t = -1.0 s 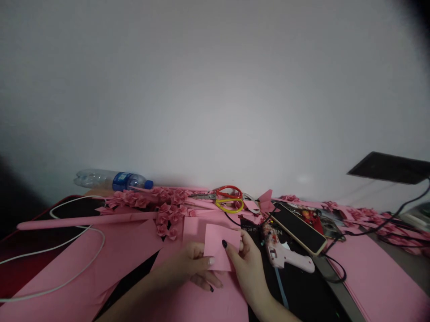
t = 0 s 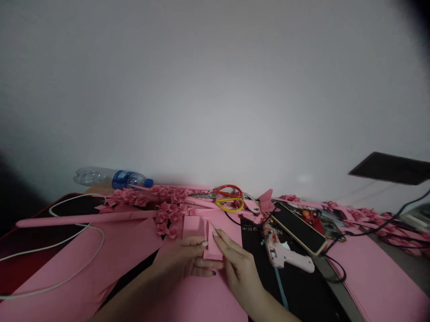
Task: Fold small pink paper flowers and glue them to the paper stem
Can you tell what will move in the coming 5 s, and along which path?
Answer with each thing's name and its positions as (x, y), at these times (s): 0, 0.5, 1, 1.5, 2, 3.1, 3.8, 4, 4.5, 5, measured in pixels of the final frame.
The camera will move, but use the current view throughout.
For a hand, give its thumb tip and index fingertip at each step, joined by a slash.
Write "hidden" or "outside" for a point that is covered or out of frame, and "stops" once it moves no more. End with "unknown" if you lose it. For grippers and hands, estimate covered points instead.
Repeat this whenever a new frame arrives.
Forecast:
left hand: (211, 242)/(210, 244) (212, 240)/(213, 241) (215, 245)/(214, 250) (215, 246)/(212, 253) (220, 261)/(225, 256) (214, 250)/(215, 245) (211, 244)/(213, 229) stops
right hand: (228, 259)/(211, 233) (227, 261)/(208, 238) (232, 264)/(213, 234) (234, 267)/(216, 233) (234, 262)/(216, 233) (225, 260)/(209, 233) (228, 254)/(212, 231) stops

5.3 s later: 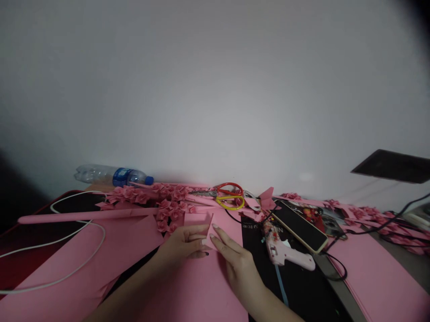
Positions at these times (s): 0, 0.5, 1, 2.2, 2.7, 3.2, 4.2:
small pink paper square: (212, 234) (215, 234) (220, 244) stops
left hand: (214, 240)/(216, 227) (210, 239)/(213, 228) (214, 244)/(217, 235) (211, 245)/(205, 241) stops
right hand: (227, 254)/(208, 234) (221, 259)/(215, 224) (217, 241)/(223, 249) (220, 240)/(230, 251) stops

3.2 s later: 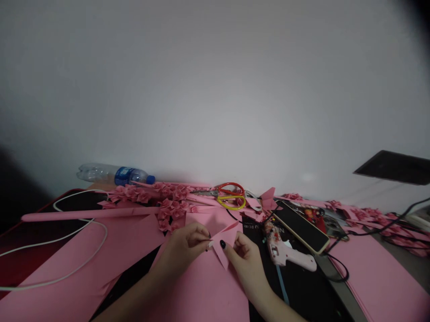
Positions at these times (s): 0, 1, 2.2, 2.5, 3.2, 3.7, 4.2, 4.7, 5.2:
left hand: (213, 245)/(207, 242) (212, 244)/(207, 242) (213, 245)/(207, 241) (212, 245)/(208, 242) (210, 245)/(209, 252) (208, 245)/(208, 252) (214, 246)/(212, 242) stops
right hand: (222, 240)/(234, 252) (222, 242)/(233, 253) (221, 240)/(221, 250) (221, 240)/(221, 249) (220, 245)/(220, 255) (218, 243)/(221, 254) (220, 240)/(220, 248) (221, 240)/(220, 251) (221, 239)/(224, 252)

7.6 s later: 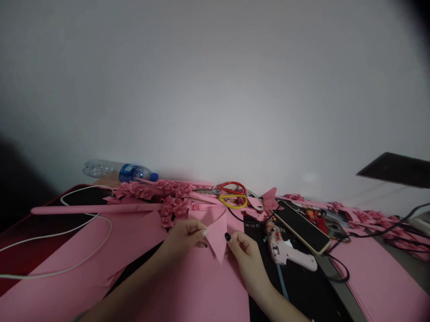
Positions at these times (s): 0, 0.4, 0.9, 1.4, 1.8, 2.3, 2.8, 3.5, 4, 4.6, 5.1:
small pink paper square: (217, 236) (216, 236) (216, 234) (210, 221) (215, 232) (218, 248) (218, 254) (216, 258) (217, 240) stops
left hand: (214, 235)/(208, 238) (213, 230)/(208, 234) (213, 228)/(208, 233) (205, 217)/(201, 222) (211, 226)/(205, 231) (215, 239)/(209, 243) (214, 243)/(209, 249) (215, 247)/(209, 254) (214, 233)/(206, 237) (215, 230)/(212, 240) (216, 233)/(216, 244)
right hand: (225, 235)/(229, 252) (219, 238)/(222, 259) (217, 239)/(217, 262) (215, 243)/(217, 259) (218, 239)/(224, 247) (219, 239)/(230, 253) (224, 234)/(229, 255) (226, 231)/(229, 244) (228, 232)/(228, 234) (223, 237)/(225, 236) (223, 239)/(226, 234)

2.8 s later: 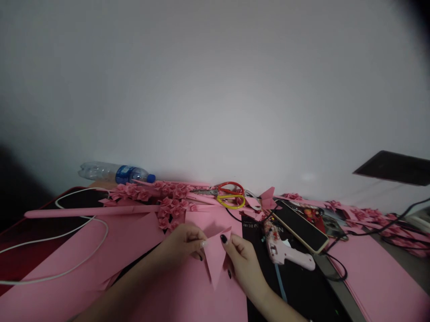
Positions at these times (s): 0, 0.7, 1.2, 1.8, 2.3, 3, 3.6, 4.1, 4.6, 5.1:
small pink paper square: (216, 255) (213, 260) (214, 241) (214, 240) (213, 240) (212, 232) (217, 232) (217, 234) (216, 239) (219, 235)
left hand: (212, 244)/(207, 250) (212, 248)/(207, 255) (211, 234)/(203, 238) (212, 231)/(209, 241) (213, 234)/(214, 245) (212, 229)/(213, 237) (212, 229)/(208, 237) (213, 234)/(209, 246) (218, 248)/(212, 262) (208, 227)/(206, 241)
right hand: (222, 235)/(227, 256) (223, 232)/(227, 245) (225, 232)/(226, 234) (220, 238)/(223, 237) (220, 240)/(223, 234) (217, 249)/(214, 225) (224, 235)/(218, 257) (219, 239)/(219, 255) (216, 242)/(217, 259) (219, 238)/(223, 255)

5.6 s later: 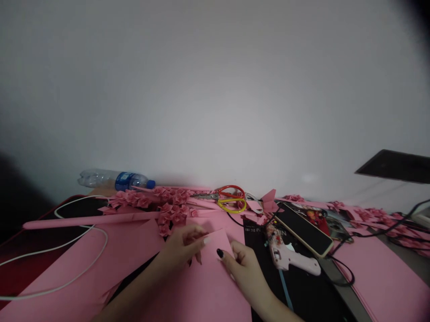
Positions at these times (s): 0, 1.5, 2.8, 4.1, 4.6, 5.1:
small pink paper square: (215, 247) (214, 252) (213, 248) (218, 257) (206, 267) (211, 268)
left hand: (211, 237)/(205, 241) (217, 277)/(212, 279) (215, 242)/(219, 237) (202, 235)/(211, 245) (195, 223)/(194, 252) (196, 225)/(201, 254)
right hand: (218, 248)/(233, 265) (241, 230)/(242, 252) (213, 252)/(217, 246) (243, 233)/(224, 252) (238, 232)/(236, 261) (240, 232)/(227, 259)

